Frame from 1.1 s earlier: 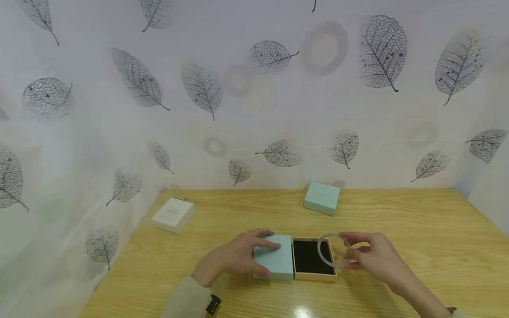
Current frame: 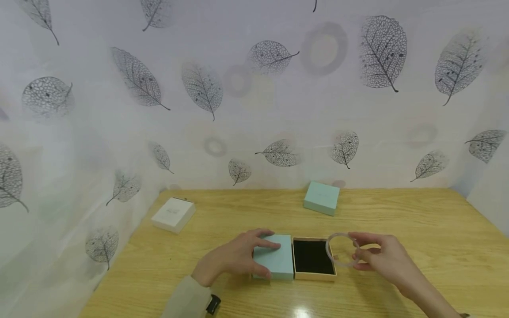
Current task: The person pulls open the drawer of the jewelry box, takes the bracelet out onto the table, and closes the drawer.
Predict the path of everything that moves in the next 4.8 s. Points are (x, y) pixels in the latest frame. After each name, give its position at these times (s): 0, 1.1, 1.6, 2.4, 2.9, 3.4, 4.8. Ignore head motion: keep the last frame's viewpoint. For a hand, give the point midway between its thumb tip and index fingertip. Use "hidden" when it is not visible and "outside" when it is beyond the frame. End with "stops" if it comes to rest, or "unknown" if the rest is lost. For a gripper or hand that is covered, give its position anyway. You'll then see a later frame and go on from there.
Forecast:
pale pink bangle bracelet: (343, 249) (347, 249) (349, 250) (353, 252) (357, 253) (358, 254) (366, 253)
right hand: (354, 245) (358, 245) (361, 245) (366, 246) (370, 248) (370, 248) (379, 247)

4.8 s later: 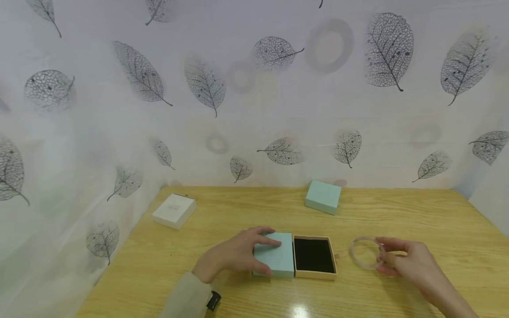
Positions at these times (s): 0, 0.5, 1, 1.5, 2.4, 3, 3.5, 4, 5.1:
pale pink bangle bracelet: (367, 253) (371, 250) (377, 243) (388, 240) (394, 241) stops
right hand: (381, 246) (384, 244) (393, 239) (404, 237) (410, 240) (397, 236) (363, 247) (343, 249) (333, 252)

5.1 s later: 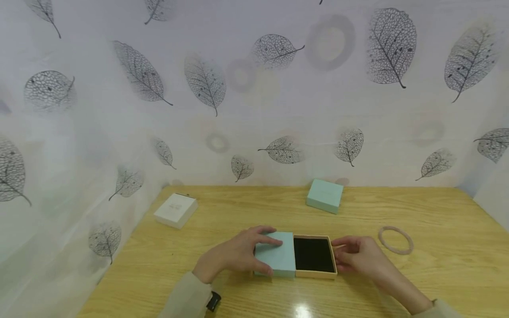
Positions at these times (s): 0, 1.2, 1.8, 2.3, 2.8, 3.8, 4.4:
right hand: (334, 251) (334, 249) (329, 251) (328, 249) (326, 249) (323, 252) (321, 251)

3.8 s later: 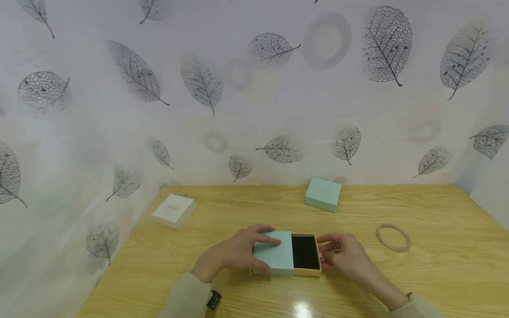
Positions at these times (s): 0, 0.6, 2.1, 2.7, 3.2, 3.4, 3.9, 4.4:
right hand: (321, 250) (319, 250) (310, 250) (309, 250) (308, 250) stops

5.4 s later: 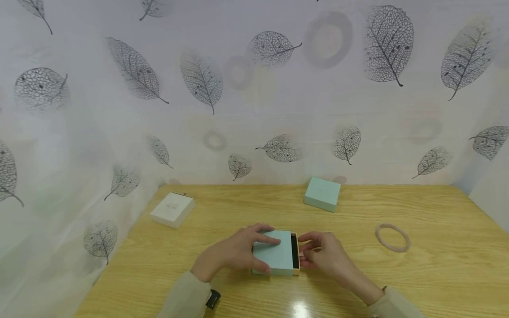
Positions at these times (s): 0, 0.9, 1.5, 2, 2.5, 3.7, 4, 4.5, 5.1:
large light blue jewelry box with drawer: (273, 252) (272, 252) (273, 251) (273, 252) (272, 252) (283, 253) (289, 253) (311, 255) (339, 253)
right hand: (301, 249) (297, 250) (296, 249) (294, 249) (294, 249) (355, 246) (368, 248) (385, 249) (389, 250)

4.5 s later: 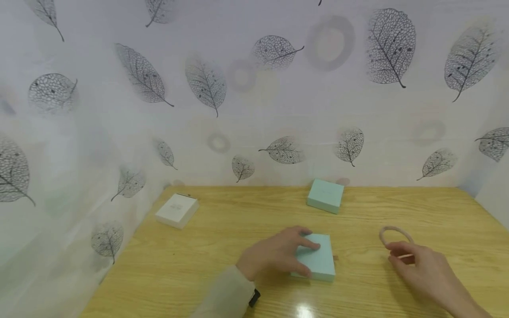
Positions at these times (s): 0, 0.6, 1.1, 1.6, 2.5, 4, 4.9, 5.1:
large light blue jewelry box with drawer: (313, 256) (342, 254) (353, 251) (361, 245) (366, 237) stops
small mint green jewelry box: (325, 195) (325, 195) (325, 195) (325, 195) (325, 195) (317, 201) (313, 209) (303, 215)
left hand: (316, 262) (345, 260) (357, 255) (365, 249) (371, 241) (322, 213) (309, 216) (298, 221)
right hand: (389, 251) (393, 252) (392, 252) (392, 254) (393, 255) (394, 252) (398, 254) (400, 255)

